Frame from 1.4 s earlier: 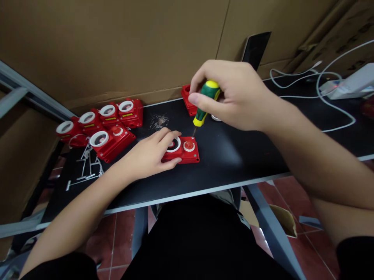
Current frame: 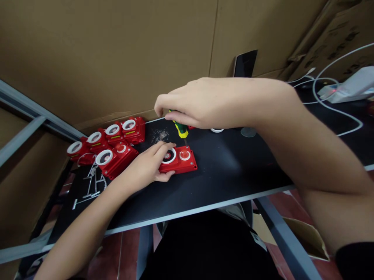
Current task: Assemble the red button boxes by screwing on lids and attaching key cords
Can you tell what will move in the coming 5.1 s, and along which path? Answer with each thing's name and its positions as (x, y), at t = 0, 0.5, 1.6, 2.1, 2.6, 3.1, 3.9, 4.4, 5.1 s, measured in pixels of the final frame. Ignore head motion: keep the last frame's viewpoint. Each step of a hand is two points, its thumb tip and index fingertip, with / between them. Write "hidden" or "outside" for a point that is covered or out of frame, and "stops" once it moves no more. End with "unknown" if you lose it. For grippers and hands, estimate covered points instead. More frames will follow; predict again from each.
green and yellow screwdriver: (181, 128) (183, 125) (184, 125) (185, 124) (186, 123) (187, 121) (186, 125) (187, 121) (185, 121)
right hand: (168, 118)/(167, 122) (176, 121)/(178, 125) (179, 119)/(184, 122) unknown

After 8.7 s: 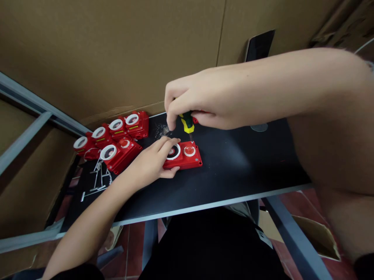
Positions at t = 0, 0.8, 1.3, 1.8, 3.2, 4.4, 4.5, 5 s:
green and yellow screwdriver: (187, 122) (189, 114) (186, 118) (189, 115) (191, 116) (197, 112) (201, 111) (195, 109)
left hand: (176, 166)/(181, 142) (175, 166)/(180, 142) (176, 167)/(180, 143) (175, 167)/(180, 142) (181, 167)/(180, 144) (185, 168)/(182, 145) stops
right hand: (200, 116)/(180, 132) (181, 115)/(182, 104) (180, 123)/(176, 111) (165, 121)/(182, 105) (182, 122)/(186, 112) (192, 124)/(194, 105) (193, 123)/(194, 109) (186, 132)/(191, 110)

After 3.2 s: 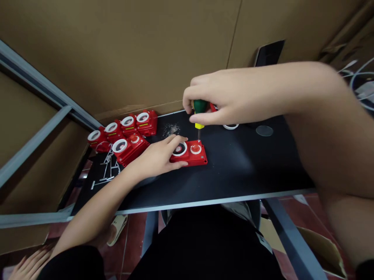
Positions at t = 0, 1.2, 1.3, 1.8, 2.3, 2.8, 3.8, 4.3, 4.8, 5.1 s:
green and yellow screwdriver: (200, 114) (205, 112) (209, 111) (204, 109) (209, 113) (207, 114) (206, 144) (249, 90) (248, 89) (229, 98)
red button box with white ring: (188, 153) (190, 154) (190, 154) (189, 156) (190, 157) (190, 159) (192, 160) stops
left hand: (186, 163)/(186, 142) (190, 164)/(189, 143) (189, 165)/(189, 143) (188, 166)/(188, 144) (189, 167)/(188, 144) (189, 170)/(189, 145) (193, 172)/(192, 147) stops
right hand: (191, 120)/(196, 110) (200, 122)/(203, 105) (201, 120)/(203, 108) (194, 129)/(200, 109) (193, 129)/(199, 122) (199, 130)/(199, 117) (208, 150)/(209, 148) (238, 101)/(237, 93) (240, 98)/(241, 93) (218, 107)/(224, 106)

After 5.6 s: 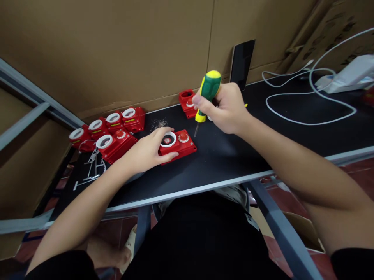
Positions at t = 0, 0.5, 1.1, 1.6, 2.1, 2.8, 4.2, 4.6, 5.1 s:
green and yellow screwdriver: (206, 99) (201, 107) (204, 110) (201, 110) (205, 116) (199, 111) (195, 112) (193, 113) (202, 111)
right hand: (183, 102)/(195, 111) (182, 109)/(199, 115) (188, 115)/(200, 120) (185, 129)/(186, 113) (192, 138)/(195, 124) (191, 134)/(191, 111) (183, 132)/(188, 117) (187, 133)/(191, 114) (185, 133)/(197, 115)

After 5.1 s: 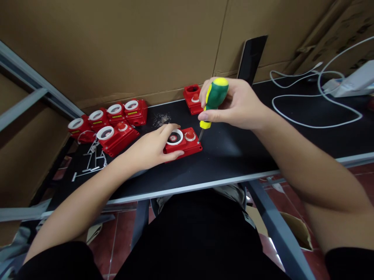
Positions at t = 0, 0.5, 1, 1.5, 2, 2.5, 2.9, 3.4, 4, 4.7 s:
green and yellow screwdriver: (212, 106) (209, 105) (209, 107) (207, 106) (199, 107) (205, 104) stops
right hand: (193, 127)/(205, 110) (199, 130)/(198, 101) (200, 125)/(192, 106) (191, 129)/(194, 109) (197, 129)/(193, 107) (192, 126)/(193, 118) (193, 125)/(191, 113) (195, 126)/(192, 116) (198, 121)/(185, 112) (194, 120)/(186, 112)

